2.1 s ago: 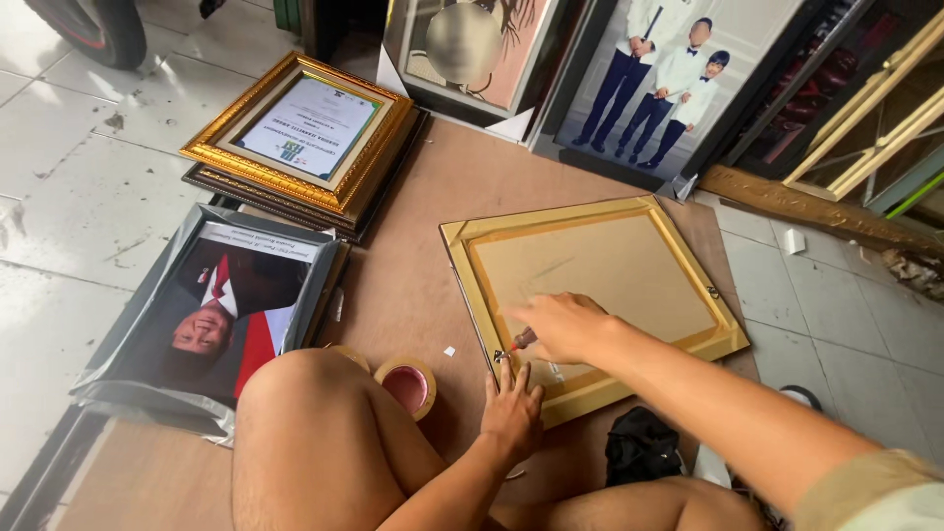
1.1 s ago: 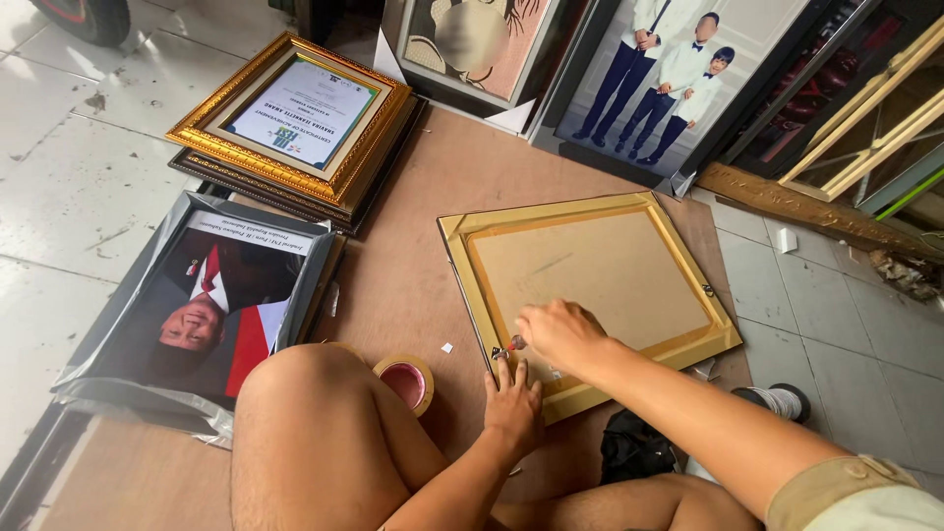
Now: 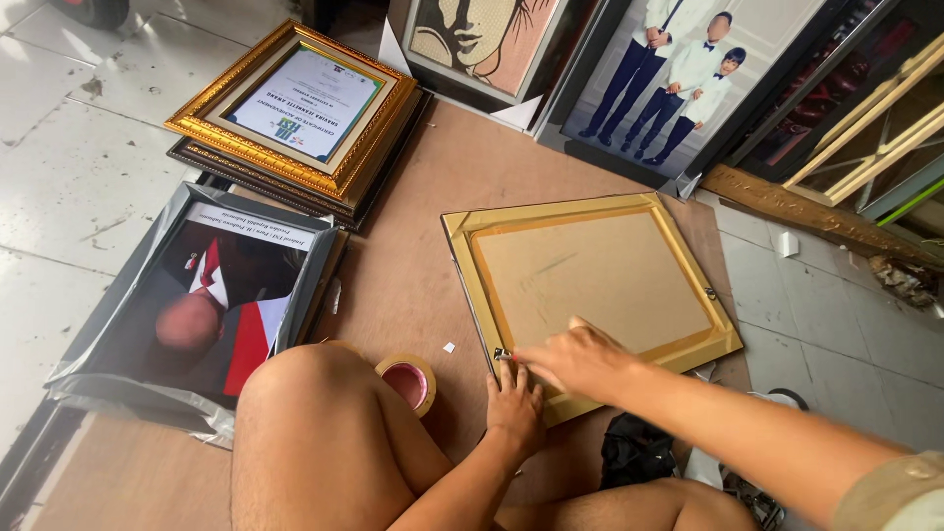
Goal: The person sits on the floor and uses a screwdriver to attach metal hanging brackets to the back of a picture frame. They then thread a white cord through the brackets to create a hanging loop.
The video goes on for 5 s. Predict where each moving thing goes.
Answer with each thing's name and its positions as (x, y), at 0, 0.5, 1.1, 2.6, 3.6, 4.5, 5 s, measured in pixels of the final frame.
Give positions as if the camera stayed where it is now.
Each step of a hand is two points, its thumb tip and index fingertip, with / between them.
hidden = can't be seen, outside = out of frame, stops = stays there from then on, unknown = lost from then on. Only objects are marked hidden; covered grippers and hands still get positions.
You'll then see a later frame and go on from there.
face-down picture frame with tan backing: (593, 301) (591, 302) (582, 294) (570, 292) (564, 287) (567, 287) (573, 283)
left hand: (546, 421)/(539, 387) (549, 425)/(543, 387) (549, 441)/(542, 388) (572, 451)/(545, 384) stops
right hand: (548, 348)/(527, 356) (535, 344)/(535, 341) (538, 359)/(523, 329) (566, 360)/(528, 363) (544, 359)/(520, 362) (543, 364)/(530, 333) (533, 366)/(519, 345)

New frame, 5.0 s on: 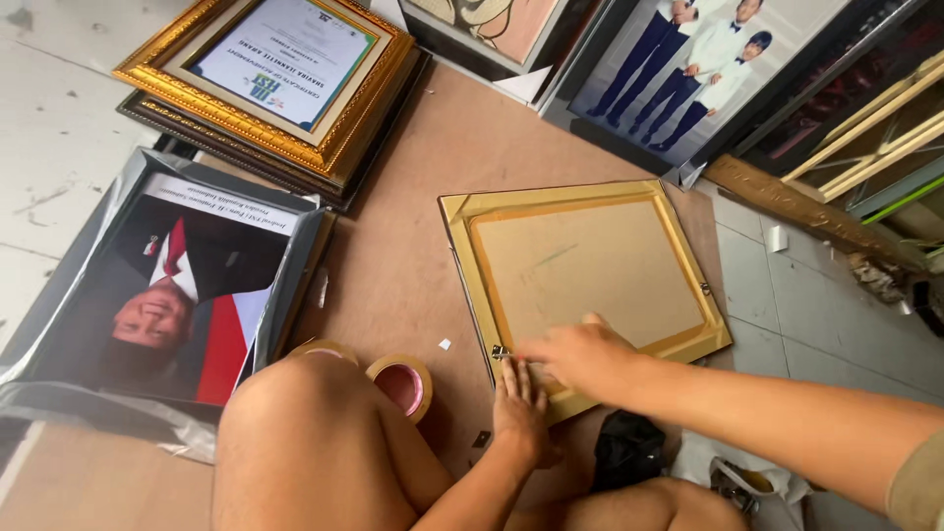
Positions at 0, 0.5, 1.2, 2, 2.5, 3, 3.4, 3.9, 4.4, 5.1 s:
face-down picture frame with tan backing: (584, 292) (585, 292) (586, 288) (537, 272) (555, 286) stops
red-handled screwdriver: (528, 355) (537, 350) (623, 444) (633, 483) stops
white cord: hidden hidden (684, 415) (684, 415) (790, 509) (903, 499) (716, 481) (572, 282) (757, 477) (482, 309)
left hand: (562, 460)/(543, 390) (559, 459)/(545, 388) (470, 389)/(494, 343) (487, 363)/(469, 311) outside (865, 277)/(815, 269) (600, 429)/(600, 418) (420, 204)/(410, 178) outside/(861, 526) (83, 84)/(84, 84)
right hand: (535, 377)/(520, 353) (555, 357)/(522, 358) (612, 457)/(601, 432) (659, 401)/(654, 392) (824, 519)/(814, 527) (900, 453)/(890, 445) outside/(848, 520) (701, 347)/(696, 349) (806, 495)/(802, 445) (701, 446)/(674, 448)

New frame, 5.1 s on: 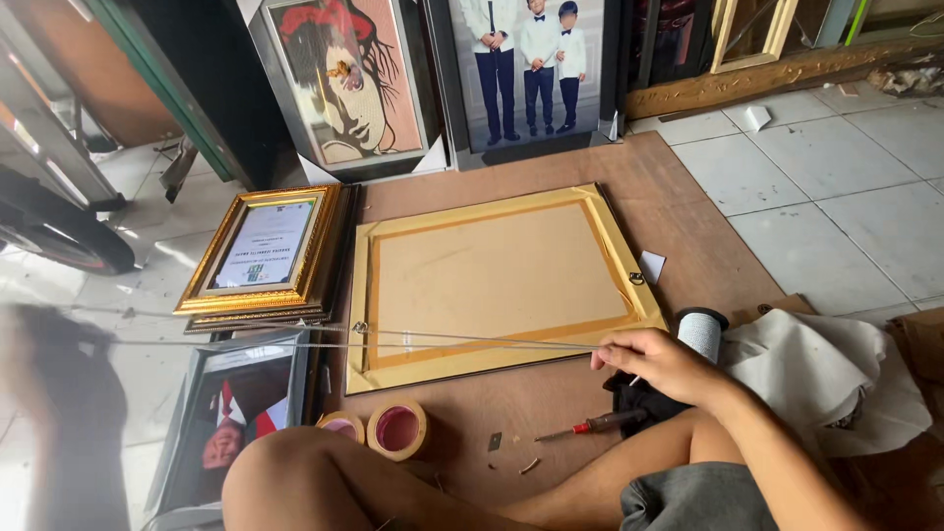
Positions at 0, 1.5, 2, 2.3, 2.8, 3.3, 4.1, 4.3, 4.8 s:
white cord: (354, 339) (368, 420) (373, 420) (378, 418) (449, 422) (477, 423) (476, 399) (478, 402) (523, 360)
small metal cutter blade: (494, 441) (500, 453) (524, 411) (537, 382) hidden hidden hidden hidden (564, 412)
left hand: (112, 335)/(107, 335) (475, 359)/(484, 366) (498, 373)/(497, 374) (510, 372)/(507, 373) (665, 378)/(653, 374) (617, 379)/(624, 389) (463, 336)/(478, 344) (469, 338)/(476, 358) (378, 351)/(352, 352)
right hand: (603, 353)/(595, 368) (507, 456)/(510, 447) (523, 420)/(518, 420) (532, 389)/(530, 393) (696, 368)/(694, 372) (740, 400)/(738, 396) (479, 314)/(470, 314) (477, 327)/(469, 322) (544, 310)/(539, 295)

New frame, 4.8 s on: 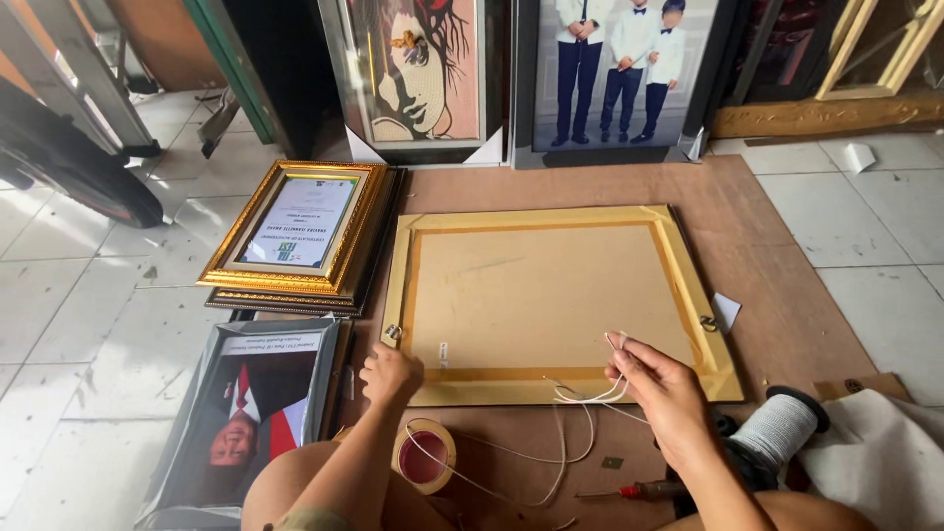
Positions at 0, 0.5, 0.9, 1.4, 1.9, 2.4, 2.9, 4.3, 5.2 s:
white cord: (578, 406) (557, 420) (566, 389) (566, 391) (540, 389) (532, 382) (563, 350) (589, 266) (705, 343)
left hand: (409, 358)/(381, 354) (442, 358)/(430, 356) (427, 353)/(429, 344) (434, 351)/(448, 345) (434, 326)/(440, 332) (367, 288)/(370, 298) (465, 317)/(469, 332) (417, 289)/(425, 308) (721, 308)/(717, 302)
right hand: (618, 358)/(611, 336) (497, 347)/(499, 343) (457, 356)/(457, 354) (459, 352)/(454, 349) (459, 361)/(466, 348) (648, 410)/(632, 396) (670, 340)/(685, 358) (828, 160)/(828, 149) (759, 312)/(772, 303)

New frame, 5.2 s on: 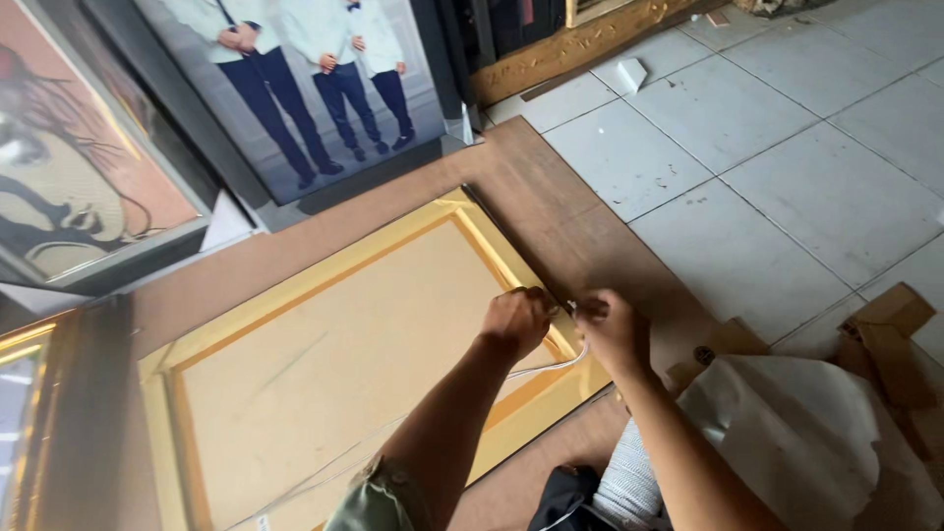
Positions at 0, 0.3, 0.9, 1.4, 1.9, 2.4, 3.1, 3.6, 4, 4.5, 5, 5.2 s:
white cord: (543, 367) (534, 373) (520, 372) (374, 416) (349, 434) (356, 432) (356, 431) (362, 426) (367, 421) (381, 412) (357, 429) (357, 428)
left hand: (547, 315)/(541, 308) (546, 325)/(537, 325) (541, 300)/(543, 305) (560, 260)/(571, 258) (556, 318)/(547, 288) (539, 291)/(540, 290) (546, 299)/(552, 297) (538, 305)/(541, 307) (548, 296)/(543, 295) (545, 303)/(549, 303) stops
right hand: (577, 314)/(588, 295) (554, 321)/(567, 303) (552, 312)/(561, 289) (556, 284)/(550, 283) (559, 328)/(567, 323) (549, 313)/(567, 296) (544, 310)/(551, 299) (559, 309)/(565, 300) (545, 309)/(549, 314) (550, 308)/(551, 306) (565, 317)/(554, 308) (569, 322)/(553, 307)

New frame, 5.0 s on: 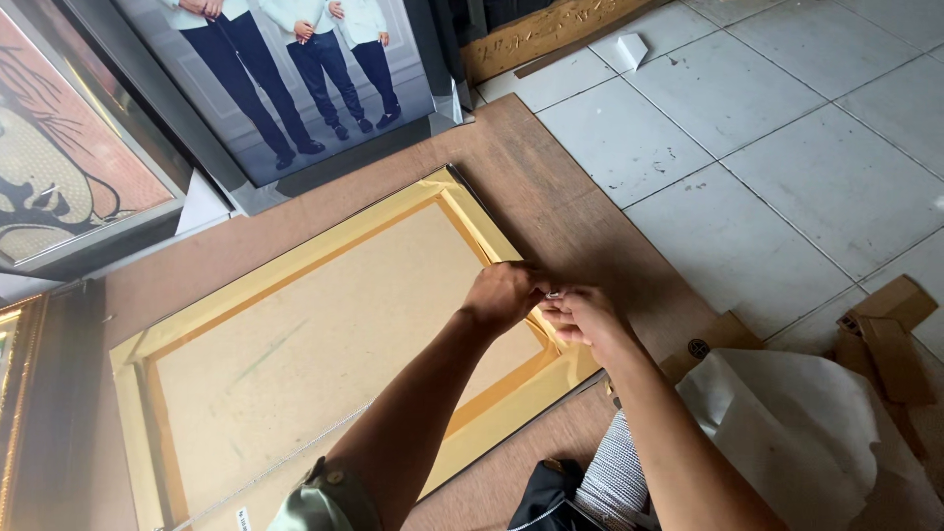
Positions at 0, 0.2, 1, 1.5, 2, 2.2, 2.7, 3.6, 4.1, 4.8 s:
white cord: (342, 422) (342, 421) (351, 417) (354, 417) (347, 422) (372, 405) (361, 411) (386, 473) (360, 432) (377, 406)
left hand: (542, 294)/(544, 294) (546, 293)/(541, 288) (546, 295)/(538, 295) (538, 293)/(538, 291) (542, 289)/(540, 284) (540, 275)/(540, 276) (520, 301)/(519, 302) (478, 461)/(467, 452) (456, 372)/(460, 381) (509, 324)/(514, 326)
right hand: (560, 306)/(549, 296) (564, 311)/(548, 295) (546, 293)/(551, 291) (547, 291)/(552, 290) (543, 292)/(550, 286) (543, 298)/(539, 291) (536, 292)/(534, 293) (541, 288)/(537, 288) (542, 303)/(525, 302) (538, 294)/(538, 282)

